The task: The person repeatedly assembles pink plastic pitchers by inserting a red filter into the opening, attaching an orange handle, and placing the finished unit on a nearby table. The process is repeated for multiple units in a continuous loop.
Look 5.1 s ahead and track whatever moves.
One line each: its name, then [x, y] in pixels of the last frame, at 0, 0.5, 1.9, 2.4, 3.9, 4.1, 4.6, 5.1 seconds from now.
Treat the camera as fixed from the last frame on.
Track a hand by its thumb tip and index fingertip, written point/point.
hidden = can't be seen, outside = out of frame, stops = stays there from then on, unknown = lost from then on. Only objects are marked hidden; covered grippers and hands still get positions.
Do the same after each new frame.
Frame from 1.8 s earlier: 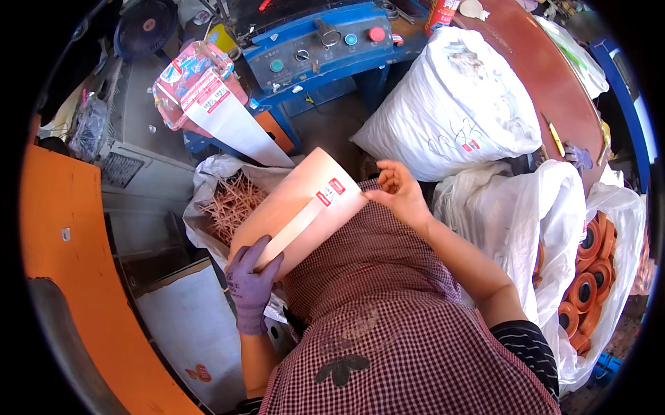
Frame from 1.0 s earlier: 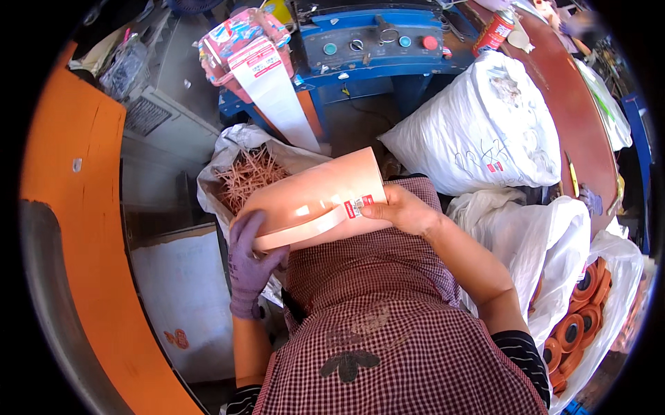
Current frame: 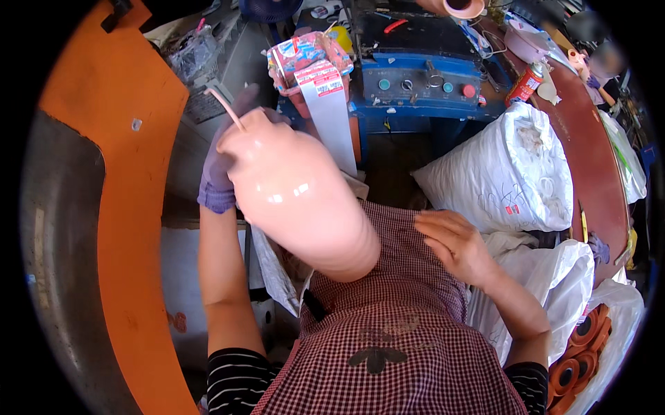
pink plastic pitcher: [299, 197] [341, 239] [369, 179] [352, 188] [398, 195] [398, 191] [364, 179] [353, 3]
pink plastic pitcher: [449, 6] [449, 6] [449, 6] [449, 6] [449, 6] [449, 6] outside [557, 129]
thin pink plastic sprue: [226, 107] [319, 228] hidden hidden hidden hidden hidden hidden
left hand: [239, 143]/[262, 96] [330, 309]/[360, 184] [368, 195]/[317, 129] [369, 214]/[318, 141] [427, 232]/[416, 164] [428, 228]/[408, 162] [362, 215]/[317, 133] [331, 36]/[127, 46]
right hand: [428, 244]/[422, 224] [327, 299]/[336, 273] [514, 144]/[511, 138] [408, 135]/[394, 127] [426, 232]/[422, 228] [426, 231]/[423, 231] [438, 9]/outside [570, 206]/[604, 159]

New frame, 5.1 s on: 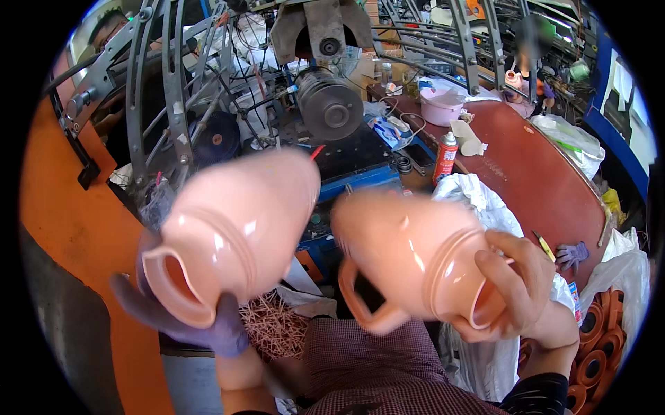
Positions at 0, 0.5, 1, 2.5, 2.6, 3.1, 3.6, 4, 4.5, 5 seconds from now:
pink plastic pitcher: [237, 228] [326, 103] [330, 101] [329, 116] stops
pink plastic pitcher: [416, 259] [438, 331] [437, 326] [372, 338] [364, 336] [366, 321] [361, 324] [354, 320] [372, 335] [355, 328]
orange round base cap: hidden hidden hidden hidden hidden [459, 246] [458, 250] [422, 298] [433, 319] [434, 342]
left hand: [225, 277]/[118, 269] [340, 148]/[349, 120] [339, 144]/[357, 118] [348, 308]/[336, 273] [317, 304]/[305, 283] [325, 356]/[297, 335] [303, 347]/[291, 335] [293, 339]/[292, 322] [328, 341]/[335, 325] [247, 303]/[245, 275]
right hand: [458, 304]/[479, 254] [433, 311]/[441, 281] [436, 311]/[444, 279] unknown

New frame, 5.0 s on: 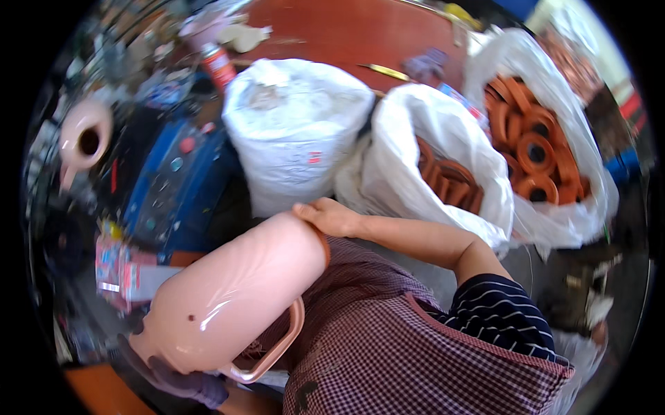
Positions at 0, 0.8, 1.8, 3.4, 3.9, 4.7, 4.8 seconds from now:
pink plastic pitcher: [234, 296] [236, 294] [218, 348] [215, 113] [324, 16] outside outside
orange round base cap: [323, 244] [311, 260] hidden hidden hidden hidden hidden
orange U-shaped handle: hidden [419, 82] [142, 259] [86, 141] hidden hidden hidden
left hand: [150, 355]/[134, 333] [191, 313]/[144, 286] [227, 371]/[165, 340] [122, 239]/[121, 209] [234, 306]/[234, 303] [288, 404]/[294, 407] [294, 410]/[300, 414]
right hand: [302, 203]/[307, 210] [424, 107]/[429, 94] [176, 272]/[187, 284] [311, 175]/[313, 154] [346, 15]/[348, 11] [320, 15]/[322, 15] [312, 21]/[314, 20]

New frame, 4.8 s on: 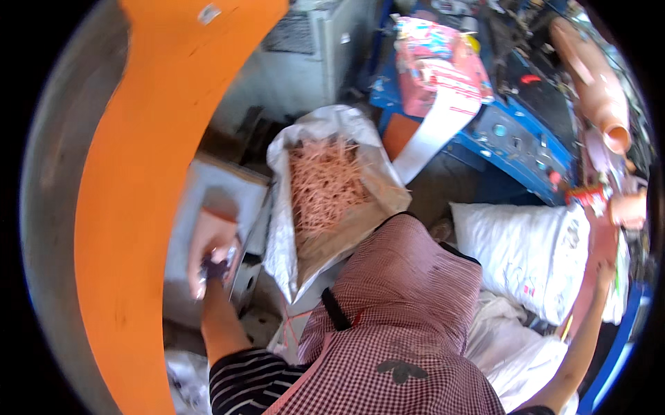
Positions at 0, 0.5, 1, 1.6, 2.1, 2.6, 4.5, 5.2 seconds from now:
pink plastic pitcher: [212, 252] [188, 236] [311, 226] [478, 258] [481, 268] [539, 293] [412, 276] [576, 323]
red and white sticker: hidden hidden hidden [477, 234] [459, 237] [453, 232] hidden hidden
left hand: [225, 246]/[219, 249] [177, 253]/[170, 258] [254, 238]/[249, 224] [384, 271]/[389, 253] [384, 275]/[386, 257] [379, 274]/[385, 256] [382, 262]/[401, 151] [503, 292]/[532, 212]
right hand: [606, 266]/[606, 265] [514, 158]/[513, 148] [452, 92]/[451, 93] [485, 235]/[484, 236] [467, 236]/[466, 238] [470, 230]/[477, 229] [540, 279]/[540, 270] [550, 266]/[552, 248]

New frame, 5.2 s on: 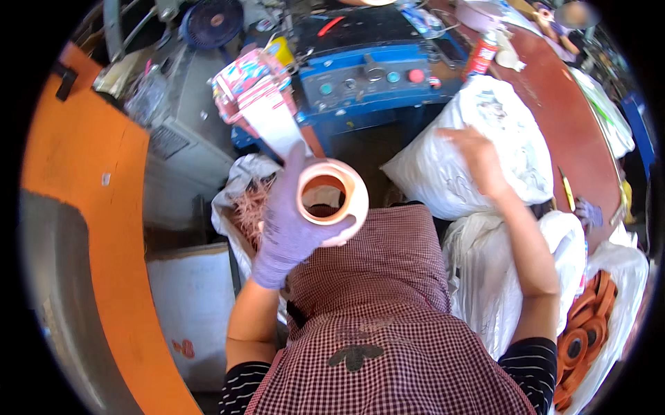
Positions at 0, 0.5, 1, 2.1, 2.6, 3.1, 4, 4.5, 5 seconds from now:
pink plastic pitcher: [366, 2] [366, 2] [366, 2] [366, 2] outside [457, 215] [455, 226] [459, 230] [432, 242]
pink plastic pitcher: [330, 200] [307, 204] [323, 211] [312, 202] [284, 191] [239, 9] outside outside outside
left hand: [352, 217]/[298, 142] [346, 227]/[292, 164] [375, 236]/[349, 184] [370, 230]/[348, 179] [281, 212]/[219, 148] [282, 60]/[116, 41] [371, 5]/outside [365, 2]/outside [414, 218]/[443, 149]
right hand: [463, 153]/[447, 136] [357, 193]/[349, 172] [357, 240]/[349, 232] [365, 235]/[362, 232] [388, 8]/outside [495, 244]/[505, 211] [472, 199]/[481, 175] [463, 206]/[477, 179] [578, 256]/[588, 250]

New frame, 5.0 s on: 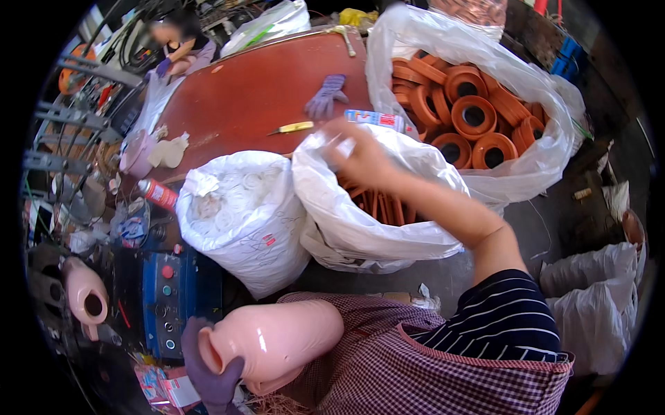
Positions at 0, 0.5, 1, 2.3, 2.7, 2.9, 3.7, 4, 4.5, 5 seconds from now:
pink plastic pitcher: [272, 340] [270, 350] [245, 365] [234, 379] [237, 380] [260, 361] [260, 347] [252, 351] [245, 374] [229, 370]
orange round base cap: hidden hidden [452, 107] [203, 331] [213, 337] [273, 291] [314, 310] [303, 313] hidden hidden
orange U-shaped handle: hidden hidden hidden hidden hidden hidden [360, 177] [294, 146] [167, 277] [176, 291]
left hand: [241, 361]/[196, 321] [230, 381]/[193, 354] outside/[229, 410] outside/[255, 414] outside/[256, 411] outside [223, 386]/[177, 360] [220, 375]/[178, 363] [257, 385]/[196, 383] [278, 372]/[206, 355]
right hand: [333, 150]/[330, 132] [461, 149]/[462, 152] [466, 100]/[470, 102] [225, 351]/[205, 323] [218, 331]/[212, 322] [242, 244]/[241, 239] [367, 181]/[372, 175] [312, 157]/[301, 131] [189, 265]/[198, 268] [224, 289]/[232, 306]

